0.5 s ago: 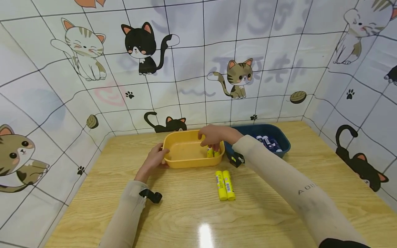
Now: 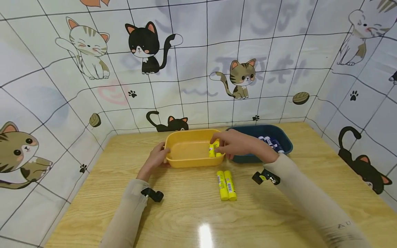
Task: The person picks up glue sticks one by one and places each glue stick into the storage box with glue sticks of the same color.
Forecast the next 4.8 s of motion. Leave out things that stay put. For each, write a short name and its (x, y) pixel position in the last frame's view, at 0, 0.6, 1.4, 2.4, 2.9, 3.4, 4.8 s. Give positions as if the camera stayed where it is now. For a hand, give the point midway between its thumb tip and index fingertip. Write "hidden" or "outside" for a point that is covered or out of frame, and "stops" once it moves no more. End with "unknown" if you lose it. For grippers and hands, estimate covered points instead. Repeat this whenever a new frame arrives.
yellow glue stick: (230, 185) (230, 185) (230, 186) (232, 182) (232, 179) (232, 176) (227, 166)
right hand: (215, 148) (230, 173) (229, 180) (230, 177) (231, 175) (231, 173) (226, 162)

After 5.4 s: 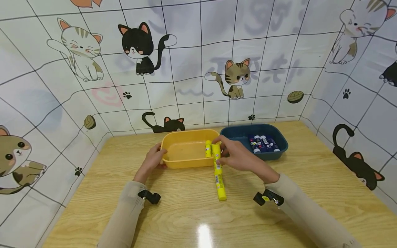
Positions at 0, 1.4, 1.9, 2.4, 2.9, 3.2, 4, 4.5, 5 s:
yellow glue stick: (217, 159) (203, 137) (202, 145) (201, 147) stops
right hand: (217, 153) (203, 132) (202, 138) (201, 141) (203, 142) (203, 144) (204, 140) (206, 138) (213, 147)

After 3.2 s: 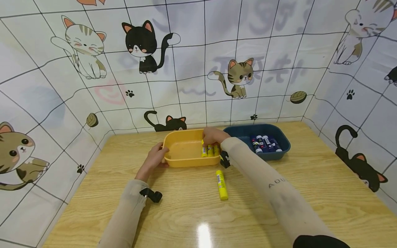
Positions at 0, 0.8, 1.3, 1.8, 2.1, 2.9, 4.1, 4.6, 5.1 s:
right hand: (205, 144) (206, 139) (209, 137) (215, 147) (220, 161) (221, 176) (222, 178) (222, 177) (222, 174)

